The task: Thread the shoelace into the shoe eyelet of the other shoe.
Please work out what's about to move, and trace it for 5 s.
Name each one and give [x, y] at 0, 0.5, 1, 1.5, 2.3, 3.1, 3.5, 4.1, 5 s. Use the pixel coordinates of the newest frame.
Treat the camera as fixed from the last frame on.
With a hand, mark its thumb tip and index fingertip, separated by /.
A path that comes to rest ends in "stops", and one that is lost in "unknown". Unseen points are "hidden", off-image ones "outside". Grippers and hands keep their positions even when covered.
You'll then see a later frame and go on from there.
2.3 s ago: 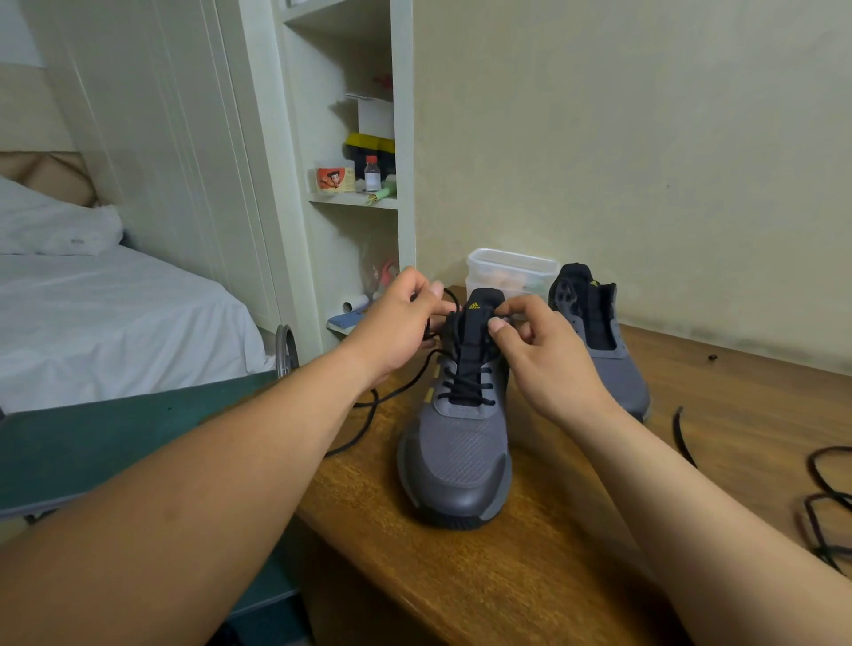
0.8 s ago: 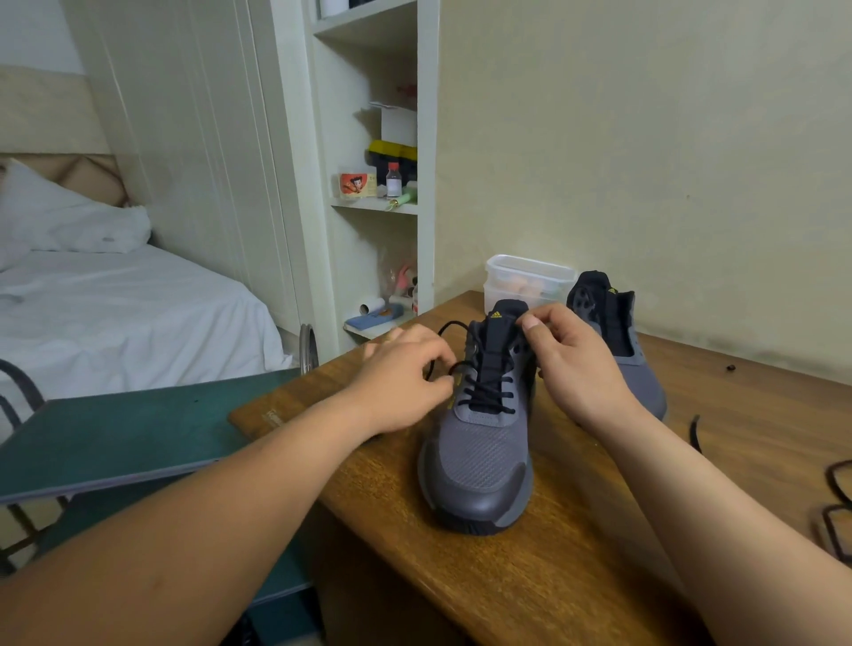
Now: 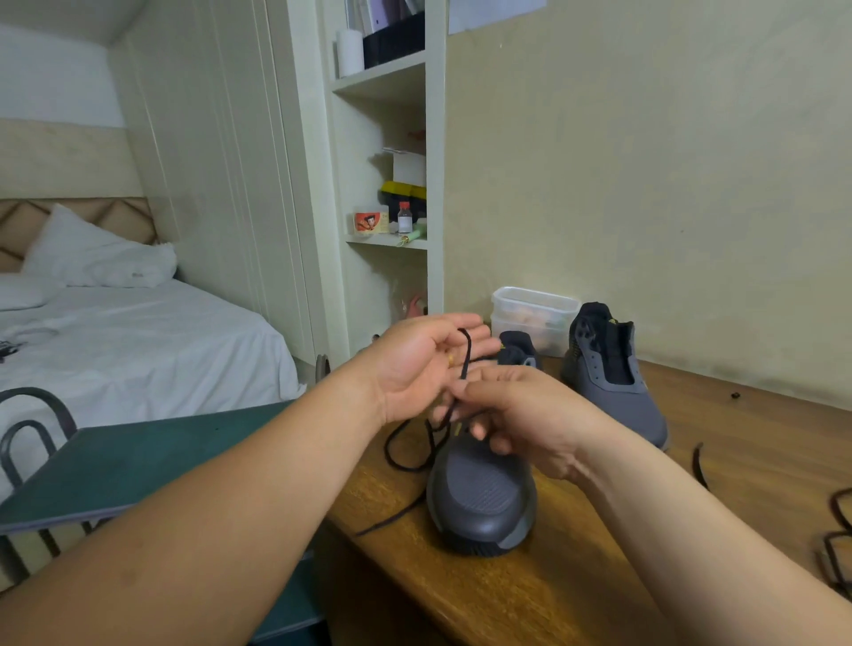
gray sneaker with black tongue: [485, 464] [485, 464] [485, 464] [485, 464] [488, 447] stops
black shoelace: [445, 416] [508, 444] [505, 411] [497, 414] [477, 404] [484, 403] [485, 403] [489, 406] [493, 417]
left hand: [461, 343]/[484, 326] [494, 348]/[466, 379] [500, 357]/[501, 347] [497, 370]/[501, 347] [465, 382]/[476, 394] [472, 383]/[481, 380] [474, 385]/[482, 391] [481, 386]/[483, 386] [494, 390]/[500, 393]
right hand: [450, 391]/[446, 403] [495, 357]/[512, 371] [497, 368]/[496, 366] [497, 371]/[488, 371] [517, 336]/[516, 358] [505, 335]/[502, 352] [509, 336]/[505, 353] [505, 337]/[502, 354] [497, 340]/[493, 357]

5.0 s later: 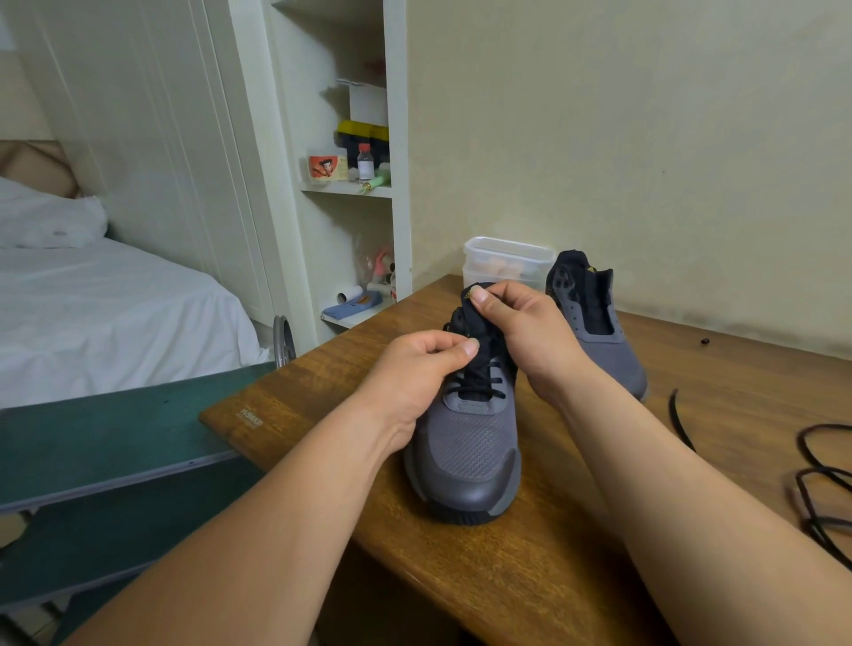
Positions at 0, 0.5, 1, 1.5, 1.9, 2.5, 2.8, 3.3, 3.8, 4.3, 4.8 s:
gray sneaker with black tongue: [469, 410] [467, 410] [468, 411] [468, 413] [468, 412] [467, 415] [469, 412] [475, 413] [490, 426] stops
black shoelace: [471, 376] [471, 371] [471, 370] [476, 372] [483, 357] [479, 359] [491, 347] [492, 345] [523, 316] [473, 349] [488, 358]
left hand: [473, 347]/[479, 350] [469, 347]/[477, 349] [467, 346]/[476, 349] [470, 355]/[466, 342] [447, 351]/[442, 336] [450, 359]/[415, 321] [458, 370]/[414, 329] [456, 365]/[416, 317] [524, 331]/[529, 307] [396, 347]/[405, 340] [469, 329]/[479, 344]
right hand: [474, 292]/[470, 311] [502, 345]/[495, 345] [492, 345]/[488, 349] [493, 340]/[488, 353] [546, 305]/[547, 333] [504, 344]/[520, 370] [577, 302]/[597, 320] [601, 292]/[609, 309] [544, 279]/[521, 322] [550, 288]/[534, 342] [512, 314]/[528, 357]

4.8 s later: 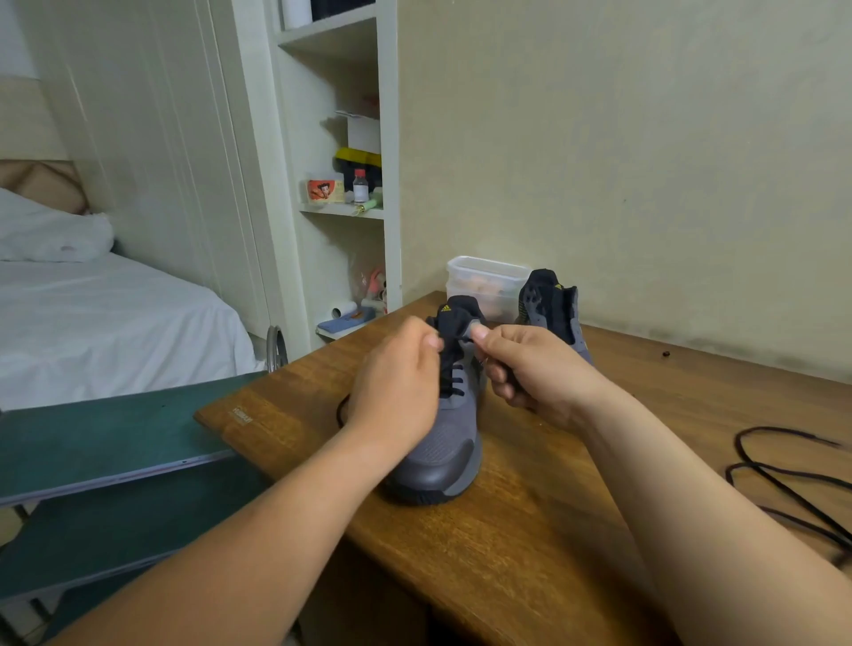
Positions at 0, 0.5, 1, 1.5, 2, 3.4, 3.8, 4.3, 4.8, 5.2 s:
black shoelace: [451, 360] [457, 361] [452, 349] [450, 369] [460, 366] [470, 349] [486, 331] [483, 333] [488, 335] [446, 369]
left hand: [435, 334]/[444, 348] [445, 343]/[458, 314] [468, 342]/[457, 324] [439, 319]/[449, 326] [449, 333]/[460, 333] [449, 334]/[468, 319] [451, 343]/[462, 318] [460, 353]/[462, 313] [457, 360]/[453, 307] [412, 365]/[419, 351]
right hand: [473, 322]/[486, 360] [463, 330]/[461, 334] [470, 321]/[466, 318] [490, 310]/[472, 303] [485, 333]/[481, 323] [533, 299]/[530, 302] [541, 294]/[541, 303] [537, 306]/[540, 317] [569, 310]/[579, 331] [496, 307]/[492, 297]

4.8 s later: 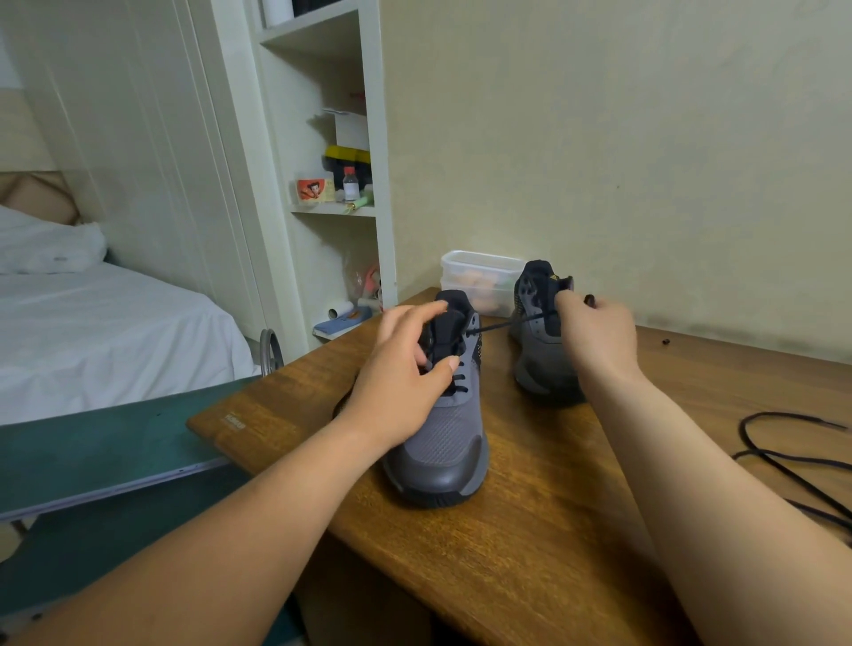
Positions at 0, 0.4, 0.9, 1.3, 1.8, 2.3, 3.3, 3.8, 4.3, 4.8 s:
black shoelace: [482, 329] [441, 366] [439, 335] [447, 353] [451, 354] [446, 369] [431, 375] [429, 371] [424, 347] [413, 337]
left hand: [451, 356]/[445, 302] [406, 363]/[413, 348] [433, 316]/[435, 316] [433, 322]/[438, 340] [412, 324]/[415, 345] [410, 325]/[410, 351] [396, 337]/[410, 347] [398, 331]/[411, 333] [369, 331]/[377, 331] [341, 319]/[341, 328]
right hand: [565, 300]/[575, 321] [489, 300]/[485, 290] [461, 308]/[454, 298] [464, 284]/[465, 306] [496, 299]/[504, 313] [445, 322]/[441, 325] [424, 332]/[420, 338] [420, 328]/[416, 333] [439, 295]/[433, 293] [453, 294]/[445, 288]

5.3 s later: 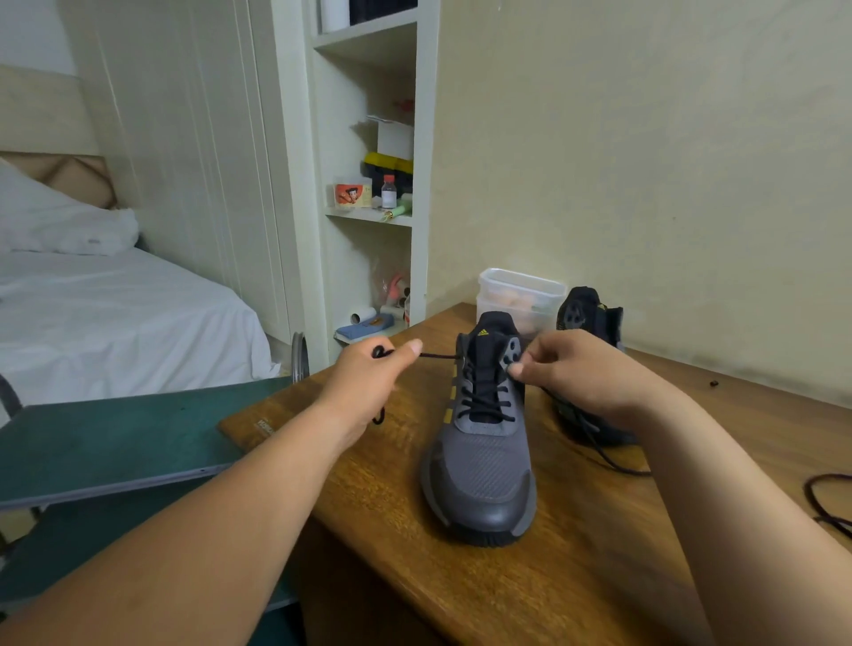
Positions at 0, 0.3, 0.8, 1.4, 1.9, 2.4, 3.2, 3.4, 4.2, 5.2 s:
black shoelace: [477, 380] [485, 377] [545, 341] [524, 432] [514, 433] [515, 372] [498, 393] [493, 394] [474, 394] [480, 399]
left hand: [416, 338]/[394, 370] [422, 348]/[407, 368] [572, 350]/[563, 369] [521, 344]/[519, 381] [517, 356]/[528, 384] [509, 340]/[513, 368] [488, 329]/[487, 363] [486, 329]/[482, 365] [448, 345]/[458, 365] [456, 357]/[466, 367]
right hand: [509, 364]/[527, 379] [546, 355]/[548, 367] [547, 335]/[526, 322] [530, 349]/[513, 360] [536, 337]/[511, 334] [550, 307]/[566, 346] [533, 351]/[523, 358] [525, 352]/[512, 336] [483, 338]/[481, 349] [471, 348]/[466, 348]

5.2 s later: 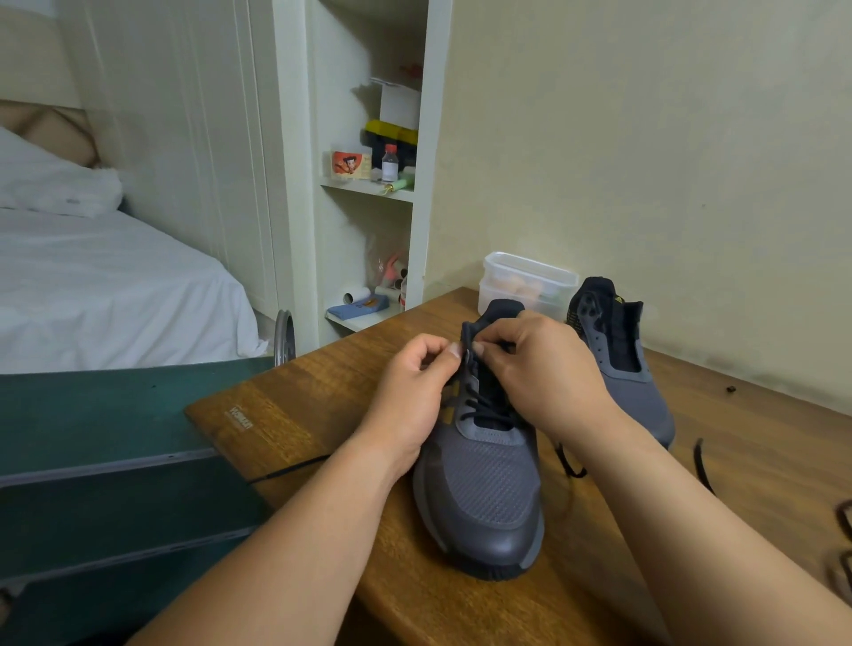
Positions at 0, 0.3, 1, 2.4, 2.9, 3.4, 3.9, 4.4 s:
black shoelace: [483, 397] [483, 395] [468, 366] [430, 387] [449, 390] [492, 355] [488, 358] [497, 380]
left hand: [459, 348]/[470, 360] [445, 346]/[453, 349] [422, 335]/[410, 357] [470, 307]/[471, 332] [484, 289]/[481, 307] [458, 343]/[448, 360] [419, 326]/[419, 351] [492, 328]/[492, 329]
right hand: [477, 340]/[470, 339] [478, 343]/[470, 339] [533, 295]/[525, 291] [465, 341]/[465, 368] [455, 338]/[440, 345] [542, 324]/[528, 320] [531, 333]/[527, 338] [535, 325]/[528, 328]

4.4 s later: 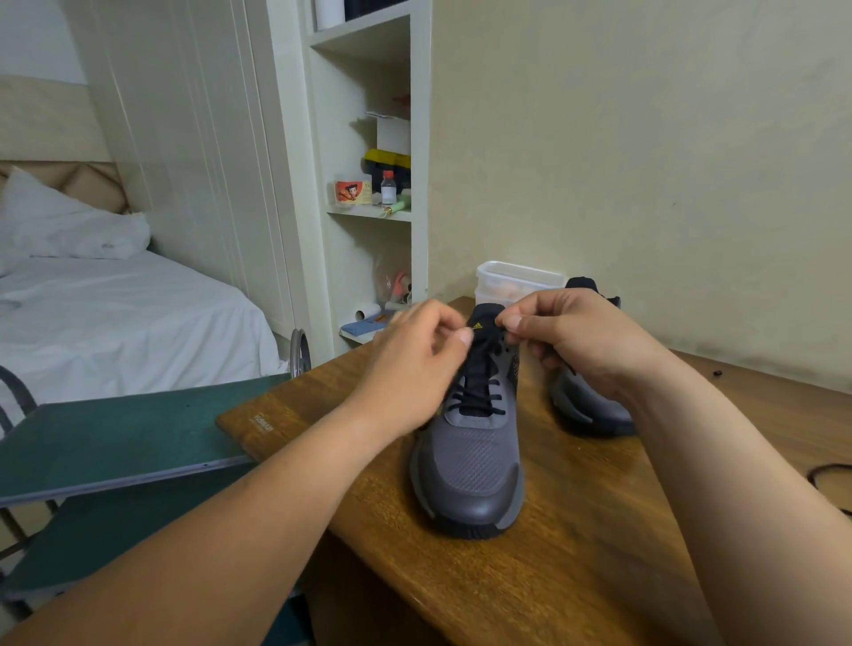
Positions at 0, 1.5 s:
left hand: [468, 328]/[469, 330] [500, 323]/[502, 332]

